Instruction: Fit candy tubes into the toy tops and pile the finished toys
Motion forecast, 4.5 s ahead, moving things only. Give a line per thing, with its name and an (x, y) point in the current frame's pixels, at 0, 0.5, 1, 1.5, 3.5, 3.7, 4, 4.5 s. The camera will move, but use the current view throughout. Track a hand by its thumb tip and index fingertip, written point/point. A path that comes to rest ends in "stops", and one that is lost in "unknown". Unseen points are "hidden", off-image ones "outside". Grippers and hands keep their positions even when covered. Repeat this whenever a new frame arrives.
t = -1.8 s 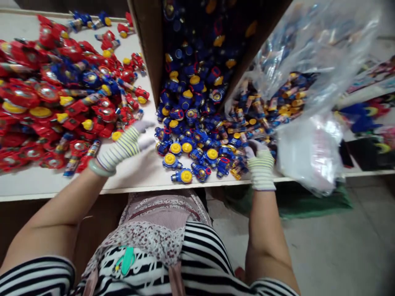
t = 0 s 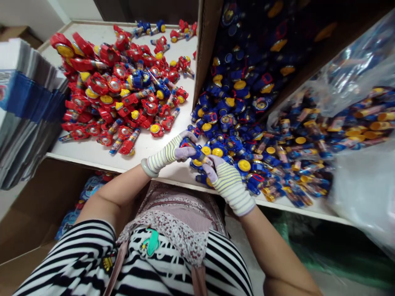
blue toy top with yellow cap: (188, 146) hidden hidden hidden (111, 67) stops
blue toy top with yellow cap: (197, 164) (197, 164) (194, 166) (194, 156) hidden hidden hidden hidden
blue toy top with yellow cap: (206, 151) (206, 151) (206, 151) (206, 151) (206, 151) (206, 151) (197, 150) (195, 156)
candy tube with printed label: (207, 162) hidden hidden hidden (102, 50) stops
candy tube with printed label: hidden hidden hidden hidden hidden hidden (269, 153) (218, 165)
right hand: (203, 166)/(200, 165) (248, 171)/(246, 161) (271, 168)/(273, 159) (282, 167)/(289, 160) (288, 167)/(287, 158) (280, 164)/(278, 155) (264, 155)/(265, 146) (214, 169)/(212, 158)

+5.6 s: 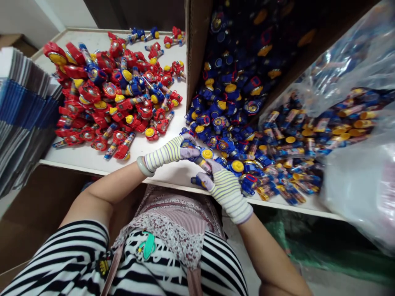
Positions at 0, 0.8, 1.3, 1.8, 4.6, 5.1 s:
blue toy top with yellow cap: (201, 181) (201, 181) (196, 172) (190, 161) (104, 48) hidden
candy tube with printed label: hidden hidden hidden (295, 195) (122, 42) hidden
left hand: (202, 153)/(196, 149) (145, 75)/(141, 70) unknown
right hand: (198, 169)/(202, 166) (269, 170)/(264, 165) (286, 187)/(284, 180) (297, 198)/(298, 189) (218, 151)/(212, 142) unknown

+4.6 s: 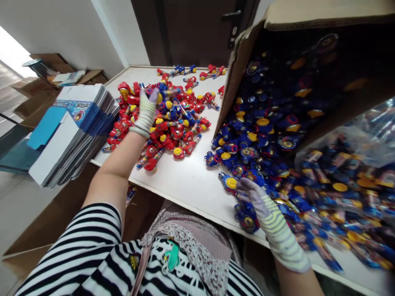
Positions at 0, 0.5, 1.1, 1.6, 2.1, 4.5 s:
blue toy top with yellow cap: (230, 183) (228, 185) (223, 193) (215, 173) (217, 178) hidden
candy tube with printed label: hidden hidden (348, 254) (239, 205) (229, 201) hidden
left hand: (164, 88)/(169, 100) (225, 191)/(235, 184) (226, 200)/(230, 189) (220, 174)/(220, 168) (223, 181)/(219, 177) (228, 200)/(228, 189)

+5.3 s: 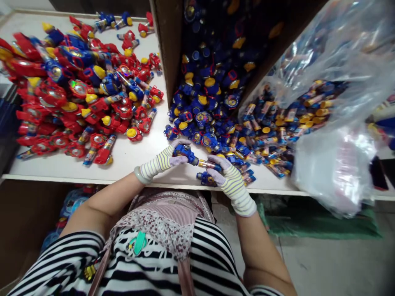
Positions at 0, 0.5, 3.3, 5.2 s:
candy tube with printed label: (207, 164) (197, 165) hidden hidden
candy tube with printed label: hidden hidden (248, 162) (182, 161)
left hand: (189, 159)/(189, 145) (184, 155)/(185, 142) (177, 141)/(180, 146) (179, 144)/(175, 130)
right hand: (208, 167)/(207, 158) (193, 166)/(194, 160) (241, 165)/(241, 156) (178, 157)/(180, 165)

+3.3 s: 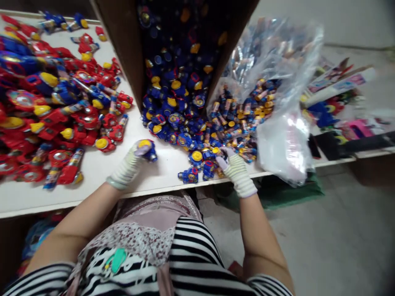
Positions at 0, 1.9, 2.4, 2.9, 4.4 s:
blue toy top with yellow cap: (189, 175) (189, 175) (189, 175) (189, 175) (149, 151)
candy tube with printed label: (221, 154) (159, 162) hidden hidden hidden
left hand: (151, 144)/(156, 148) (153, 146)/(148, 133) unknown
right hand: (215, 157)/(215, 149) (154, 160)/(158, 167) (181, 155)/(173, 152) unknown

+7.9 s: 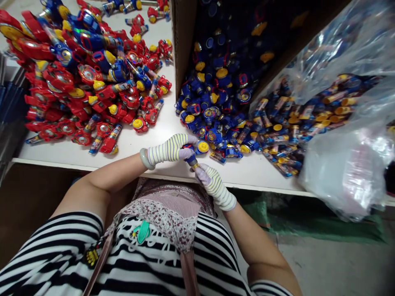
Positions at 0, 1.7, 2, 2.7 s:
blue toy top with yellow cap: (202, 147) (202, 147) (203, 147) (188, 142)
candy tube with printed label: hidden hidden (250, 160) (202, 159)
left hand: (194, 153)/(196, 151) (155, 100)/(157, 99) (206, 157)/(207, 146) (193, 138)/(191, 134)
right hand: (195, 166)/(190, 172) (273, 157)/(273, 150) (249, 157)/(251, 151) (199, 162)/(199, 153)

